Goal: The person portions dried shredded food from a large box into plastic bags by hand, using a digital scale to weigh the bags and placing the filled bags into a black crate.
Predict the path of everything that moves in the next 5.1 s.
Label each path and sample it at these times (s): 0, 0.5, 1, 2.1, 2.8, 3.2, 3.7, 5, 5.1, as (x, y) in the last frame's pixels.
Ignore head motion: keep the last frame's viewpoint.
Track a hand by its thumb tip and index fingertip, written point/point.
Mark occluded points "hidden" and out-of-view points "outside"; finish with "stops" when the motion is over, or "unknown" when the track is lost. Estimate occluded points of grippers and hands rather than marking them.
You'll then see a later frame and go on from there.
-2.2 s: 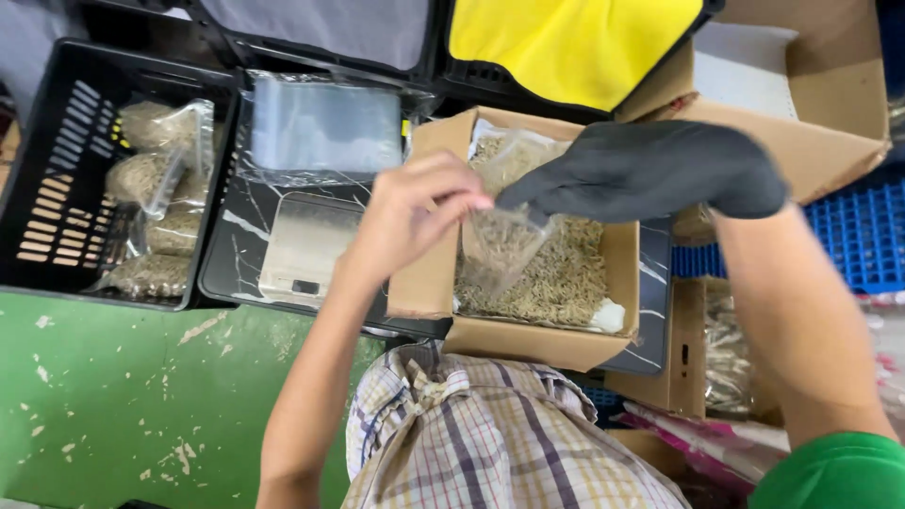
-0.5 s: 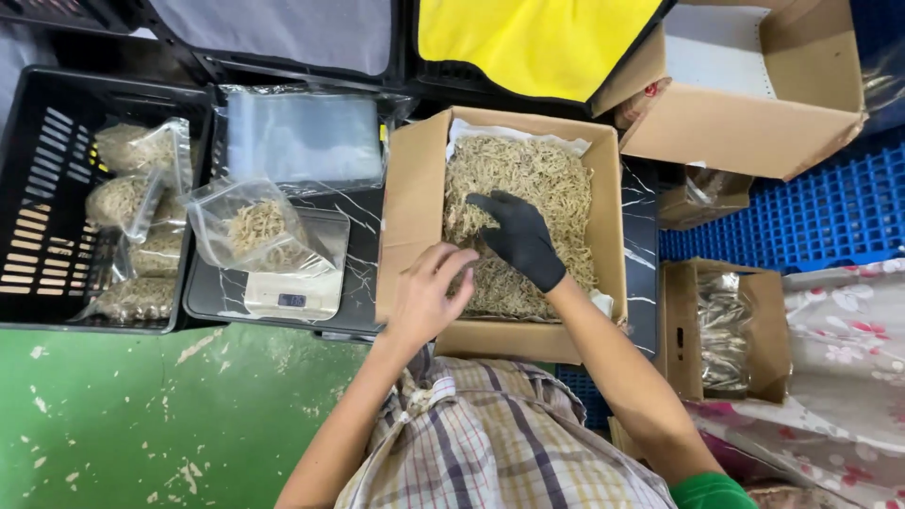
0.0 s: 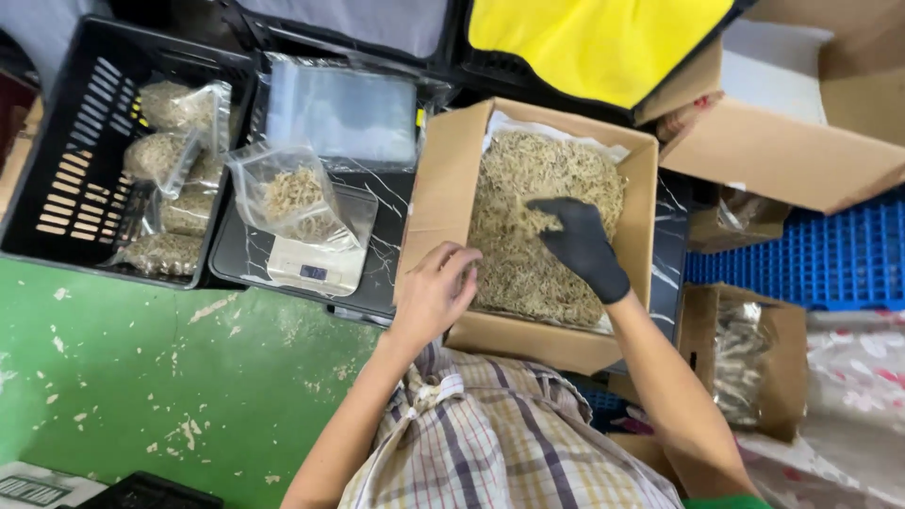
clear zip bag of dried shreds: (294, 201) (294, 201) (392, 163) (562, 250) (535, 246) (518, 244) (553, 244) (561, 248) (561, 248)
handful of dried shreds: (534, 219) (566, 220) (602, 193) hidden hidden hidden hidden hidden hidden
handful of dried shreds: hidden hidden hidden hidden hidden hidden (654, 191) (619, 207) (609, 215)
left hand: (471, 270)/(482, 257) (285, 212)/(268, 199) (361, 165)/(363, 172) (563, 241)/(563, 250) (524, 247)/(528, 255) (493, 240)/(505, 254) (553, 244)/(562, 255) (566, 241)/(565, 253) (563, 242)/(559, 254)
right hand: (538, 231)/(526, 200) (551, 233)/(561, 201) (592, 204)/(596, 175) (573, 224)/(576, 233) (628, 193)/(609, 177) (534, 249)/(536, 226) (656, 204)/(638, 157) (599, 214)/(591, 188) (588, 234)/(579, 218)

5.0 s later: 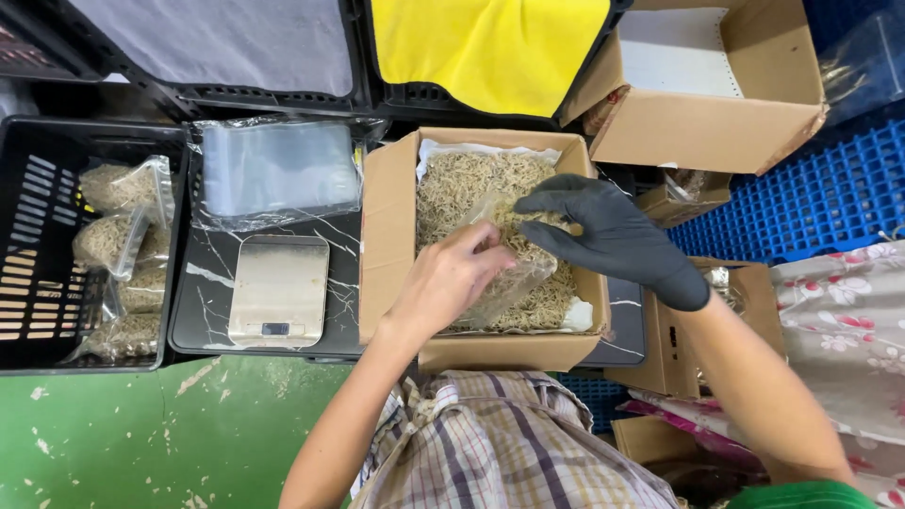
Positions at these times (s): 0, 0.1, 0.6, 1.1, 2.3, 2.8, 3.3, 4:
clear zip bag of dried shreds: (506, 264) (508, 263) (499, 274) (482, 252) (237, 257) stops
left hand: (503, 260)/(504, 272) (502, 261)/(500, 273) (490, 270)/(495, 278) (455, 258)/(468, 263) (194, 319)/(177, 309) (157, 380)/(173, 369) (174, 377)/(186, 366) (420, 306)/(427, 305)
right hand: (523, 232)/(512, 208) (519, 251)/(511, 236) (493, 279)/(487, 268) (481, 236)/(438, 226) (263, 237)/(236, 218) (295, 216)/(340, 243) (374, 207)/(366, 196) (475, 263)/(465, 248)

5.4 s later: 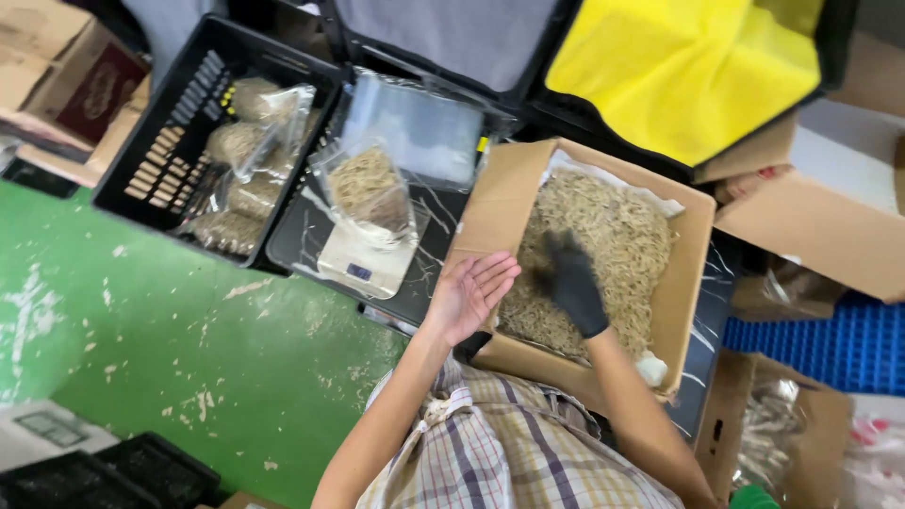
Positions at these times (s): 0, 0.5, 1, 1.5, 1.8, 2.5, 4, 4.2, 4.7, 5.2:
clear zip bag of dried shreds: (368, 191) (368, 191) (368, 191) (371, 218) (390, 218) (373, 192) (418, 238) (418, 239) (401, 262) (380, 291)
left hand: (475, 257)/(508, 252) (484, 253)/(514, 249) (390, 287)/(407, 300) (354, 217)/(354, 252) (350, 209)/(357, 244) (351, 144)/(369, 144) (384, 201)/(392, 200) (385, 198)/(387, 203) (366, 237)/(369, 237) (327, 279)/(332, 284)
right hand: (533, 263)/(546, 232) (537, 273)/(534, 263) (411, 160)/(427, 179) (375, 221)/(363, 210) (381, 205)/(376, 194) (373, 190)/(395, 193) (434, 172)/(421, 193) (421, 174)/(419, 194) (382, 221)/(381, 219) (338, 261)/(338, 265)

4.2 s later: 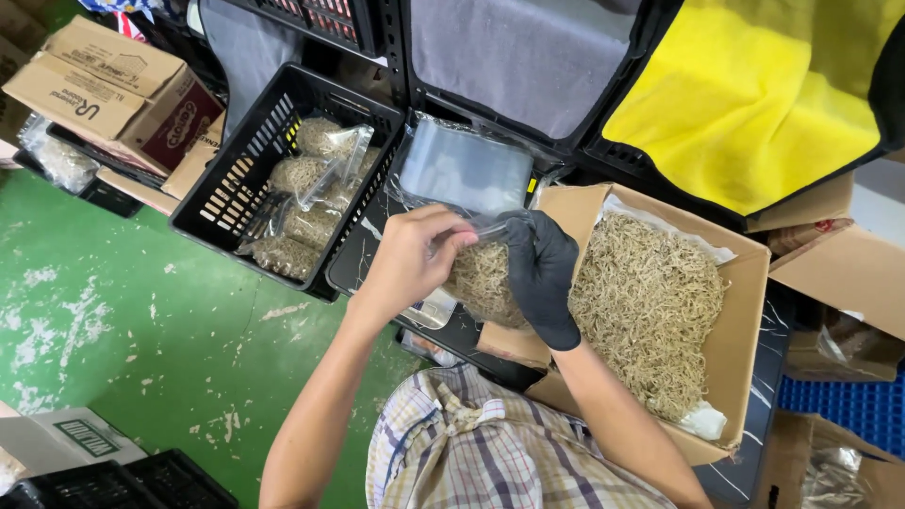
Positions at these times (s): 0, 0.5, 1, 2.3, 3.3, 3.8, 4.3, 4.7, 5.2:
clear zip bag of dried shreds: (484, 274) (463, 294) (440, 322) (283, 209) stops
clear zip bag: hidden hidden hidden hidden (460, 248) (639, 302) (657, 310) (669, 275) (645, 266)
left hand: (474, 235)/(474, 239) (452, 269)/(454, 270) (412, 307)/(415, 311) (294, 282)/(265, 262) (424, 255)/(430, 239) (574, 316)/(576, 317) (671, 346)/(650, 349) (643, 317)/(642, 324) (640, 307)/(628, 314)
right hand: (510, 214)/(504, 233) (466, 256)/(463, 254) (428, 291)/(424, 294) (379, 153)/(367, 130) (497, 228)/(490, 223) (671, 232)/(687, 190) (653, 350)/(650, 331) (655, 314)/(656, 306) (650, 307)/(640, 301)

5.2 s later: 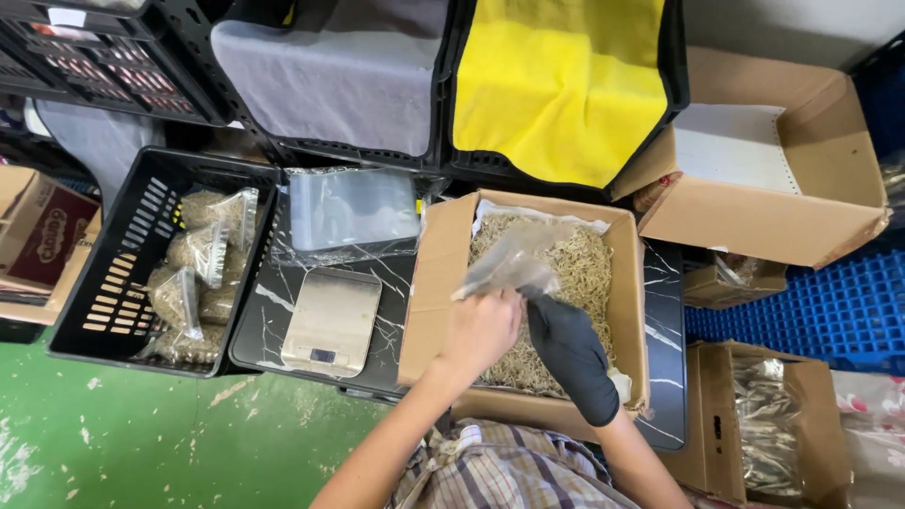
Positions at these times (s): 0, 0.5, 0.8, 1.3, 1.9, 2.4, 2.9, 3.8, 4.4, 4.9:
clear zip bag: (512, 264) (528, 272) (560, 295) (592, 299) (633, 323) (618, 331) (591, 313) (566, 360) (565, 360) (497, 325)
left hand: (515, 305)/(508, 314) (536, 322)/(530, 322) (581, 378)/(577, 378) (597, 402)/(588, 396) (619, 419)/(613, 418) (550, 261)/(554, 266) (519, 256)/(512, 273) (478, 313)/(480, 314) (474, 309)/(476, 320) (389, 291)/(394, 299)
right hand: (525, 302)/(519, 297) (540, 296)/(529, 271) (538, 301)/(534, 273) (563, 316)/(565, 288) (569, 331)/(579, 294) (544, 325)/(563, 268) (526, 337)/(546, 263) (500, 372)/(510, 306) (536, 366)/(546, 330) (502, 375)/(518, 340)

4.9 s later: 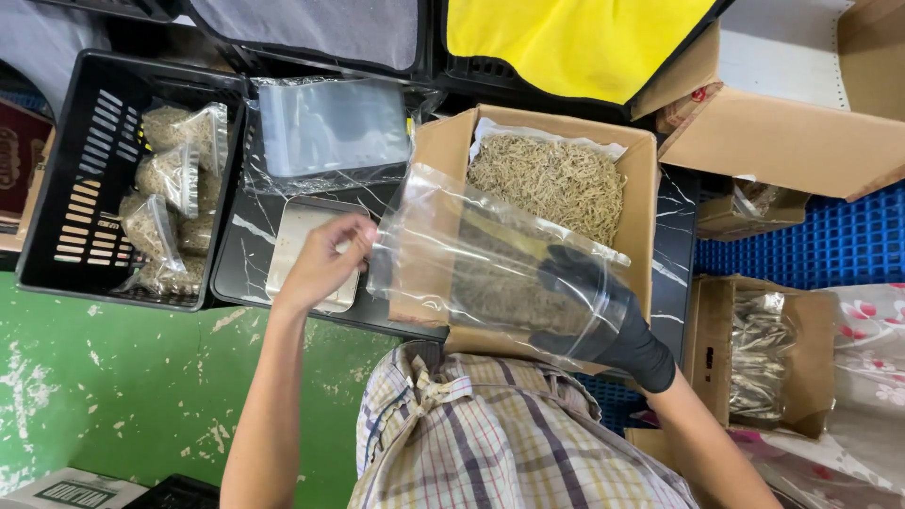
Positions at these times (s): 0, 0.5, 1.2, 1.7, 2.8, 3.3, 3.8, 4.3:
clear zip bag: (495, 269) (473, 272) (400, 325) (401, 335) (372, 283) (479, 224) (535, 241) (560, 237)
handful of dried shreds: hidden hidden hidden hidden hidden (563, 215) (582, 217) (580, 216)
left hand: (373, 231)/(380, 238) (339, 249)/(327, 243) (466, 414)/(511, 296) (460, 397)/(494, 300) (391, 337)/(265, 215) (506, 265)/(419, 165) (562, 275)/(525, 193) (575, 289)/(557, 204)
right hand: (499, 322)/(518, 285) (493, 333)/(515, 306) (455, 378)/(450, 335) (461, 374)/(442, 334) (485, 296)/(473, 235) (543, 240)/(563, 187) (599, 240)/(547, 175) (581, 247)/(546, 148)

